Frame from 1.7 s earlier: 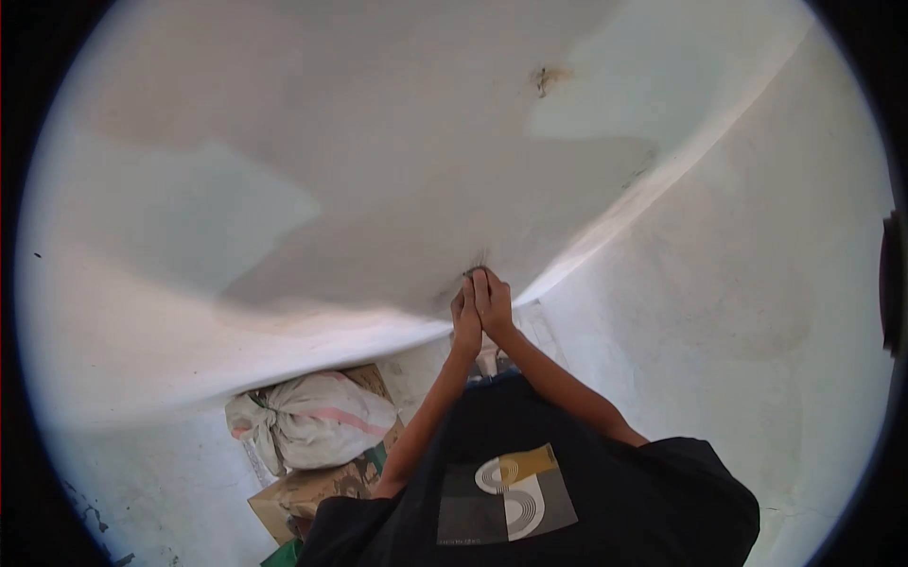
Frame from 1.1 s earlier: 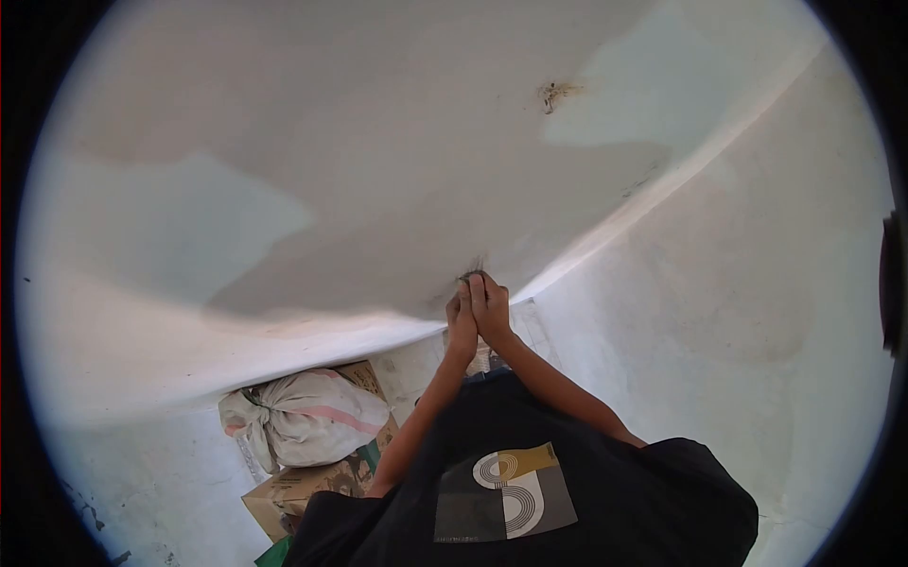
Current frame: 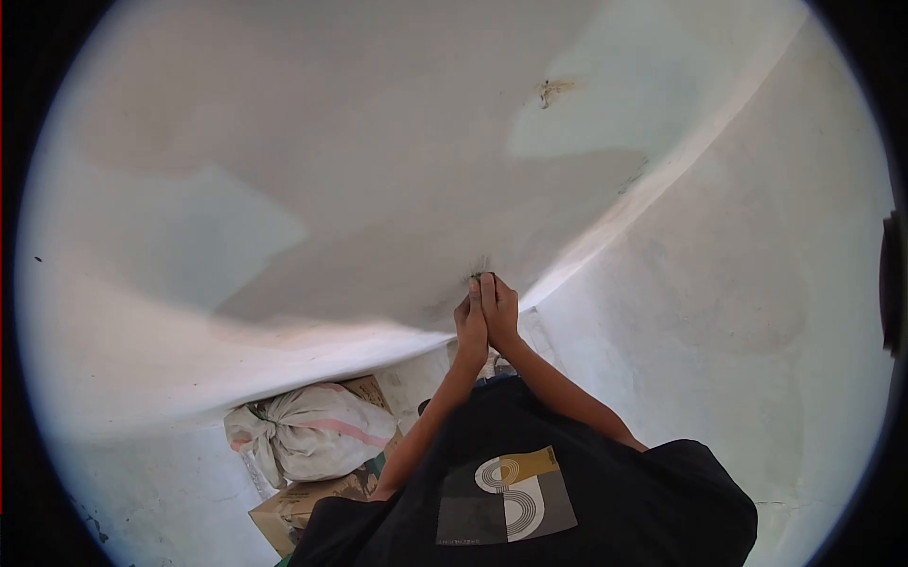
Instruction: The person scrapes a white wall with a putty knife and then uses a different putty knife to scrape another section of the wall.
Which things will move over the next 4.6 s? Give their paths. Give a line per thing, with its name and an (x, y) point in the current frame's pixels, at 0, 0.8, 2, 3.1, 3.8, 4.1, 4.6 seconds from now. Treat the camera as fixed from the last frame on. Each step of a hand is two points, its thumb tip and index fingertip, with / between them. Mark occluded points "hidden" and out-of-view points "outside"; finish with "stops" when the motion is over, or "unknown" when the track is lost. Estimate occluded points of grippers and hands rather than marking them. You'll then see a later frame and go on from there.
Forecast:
metal putty knife: (481, 278) (481, 263) (474, 270) (466, 274) (462, 273) (457, 279) (452, 282)
left hand: (472, 282)/(491, 288) (468, 274)/(492, 287) (465, 272)/(484, 289) (456, 285)/(476, 299) (452, 290)/(472, 303) (449, 288)/(470, 299) (442, 288)/(462, 299)
right hand: (485, 274)/(481, 292) (483, 258)/(478, 275) (475, 266)/(471, 284) (463, 278)/(464, 289) (463, 282)/(463, 297) (455, 281)/(454, 296) (452, 284)/(453, 296)

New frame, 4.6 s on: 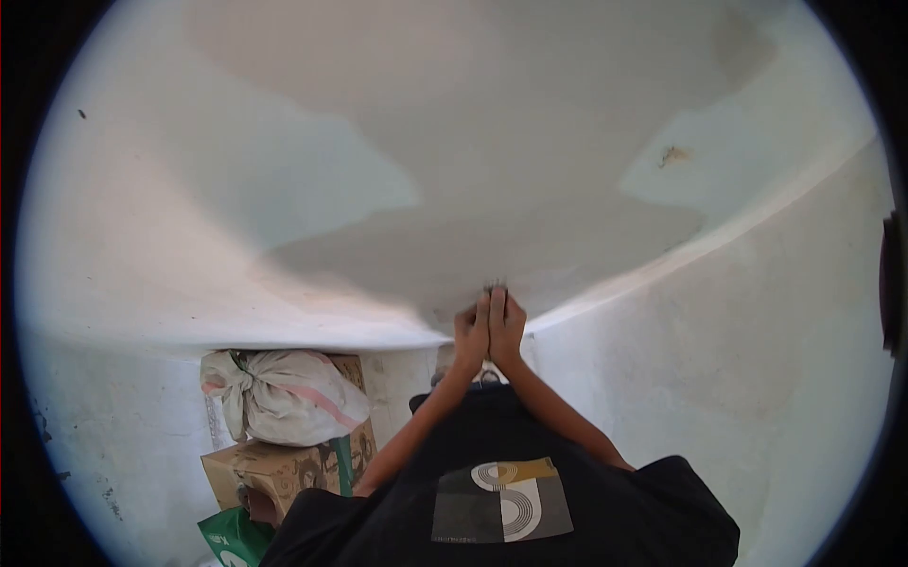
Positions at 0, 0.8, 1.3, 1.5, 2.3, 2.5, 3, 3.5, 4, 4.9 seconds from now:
metal putty knife: (494, 291) (489, 297) (484, 296) (485, 298) (477, 300) (476, 297) (476, 293) (469, 291) (457, 292) (447, 299)
left hand: (484, 294)/(496, 309) (478, 300)/(491, 314) (472, 296)/(486, 313) (473, 303)/(490, 321) (468, 306)/(486, 318) (466, 304)/(484, 317) (461, 308)/(482, 317) (457, 302)/(477, 309) (443, 306)/(465, 314) (439, 307)/(459, 319)
right hand: (495, 293)/(489, 304) (490, 298)/(482, 312) (485, 292)/(480, 305) (485, 296)/(477, 312) (478, 298)/(473, 312) (475, 296)/(472, 309) (471, 303)/(469, 313) (467, 298)/(463, 308) (452, 295)/(450, 304) (446, 302)/(443, 313)

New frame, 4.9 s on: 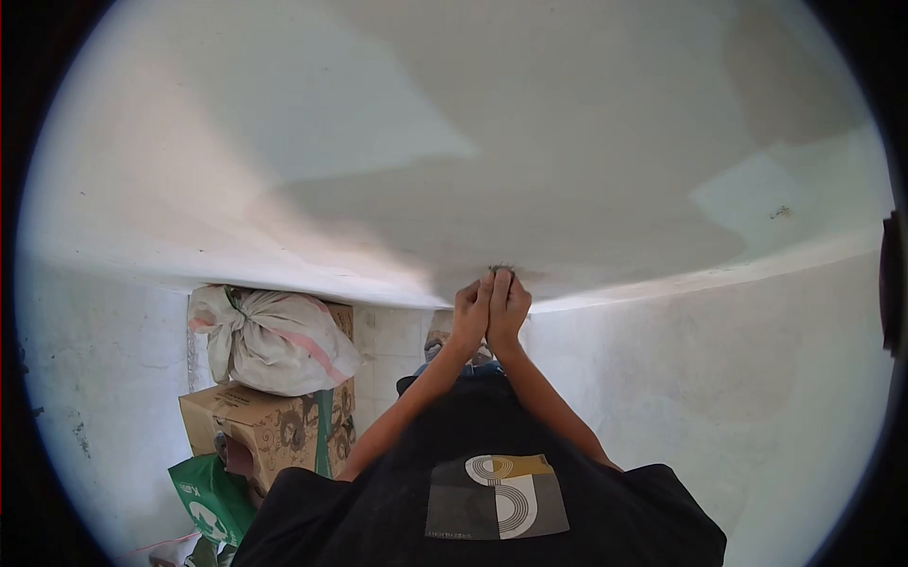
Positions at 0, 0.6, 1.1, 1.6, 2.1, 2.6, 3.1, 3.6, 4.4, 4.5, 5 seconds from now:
metal putty knife: (499, 271) (492, 279) (489, 280) (485, 288) (491, 301) (487, 290) stops
right hand: (501, 273)/(492, 284) (494, 276)/(485, 291) (490, 283)/(484, 291) (488, 290)/(481, 293) (497, 301)/(481, 299) (494, 298)/(477, 306) (496, 296)/(479, 301) (493, 296)/(478, 306) (497, 284)/(480, 297) (493, 287)/(478, 301) (490, 295)/(477, 305)

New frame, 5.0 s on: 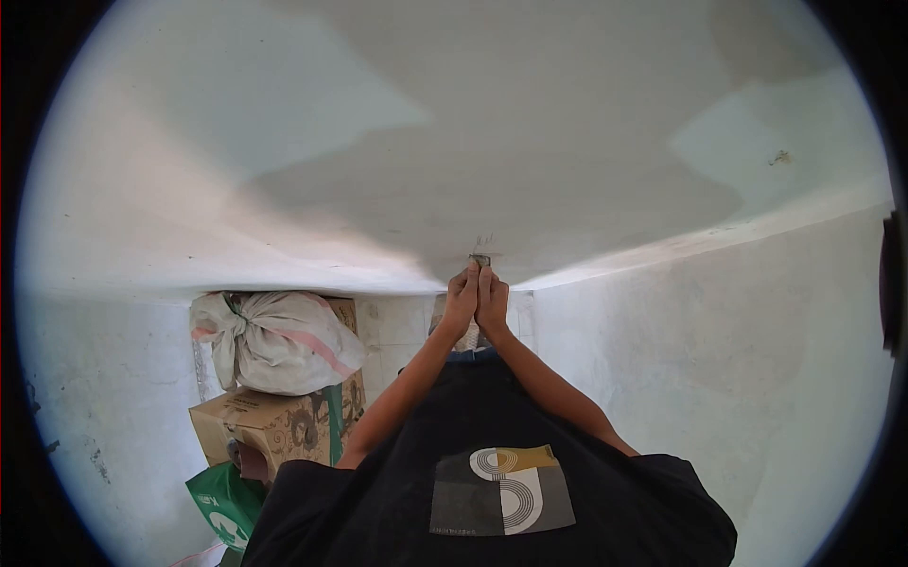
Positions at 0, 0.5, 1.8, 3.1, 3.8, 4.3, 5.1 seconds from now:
metal putty knife: (481, 264) (484, 262) (488, 256) (489, 253) (492, 248) (491, 247) (486, 256)

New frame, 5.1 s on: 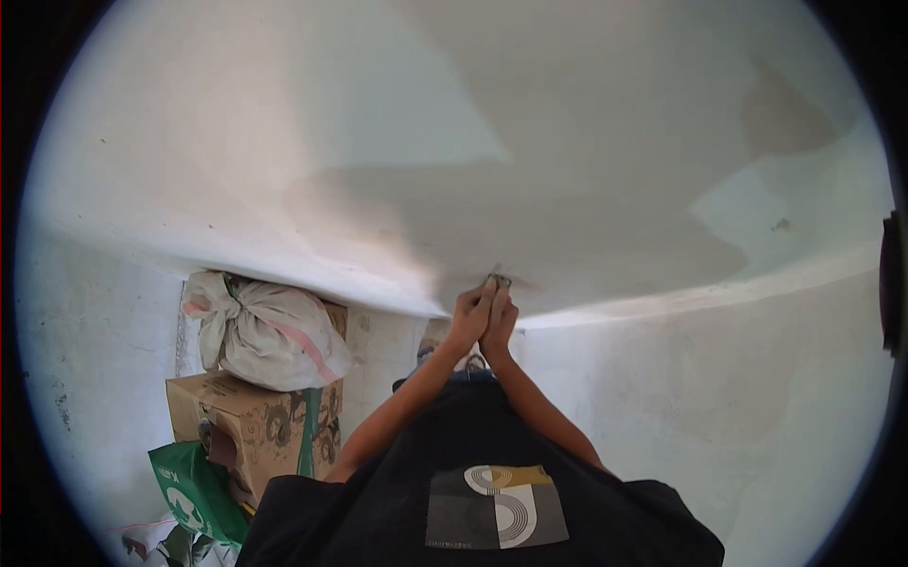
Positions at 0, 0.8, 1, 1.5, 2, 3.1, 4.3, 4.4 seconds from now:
metal putty knife: (499, 283) (484, 299) (486, 297) (486, 293) (485, 294) (487, 294) (491, 289) (492, 286)

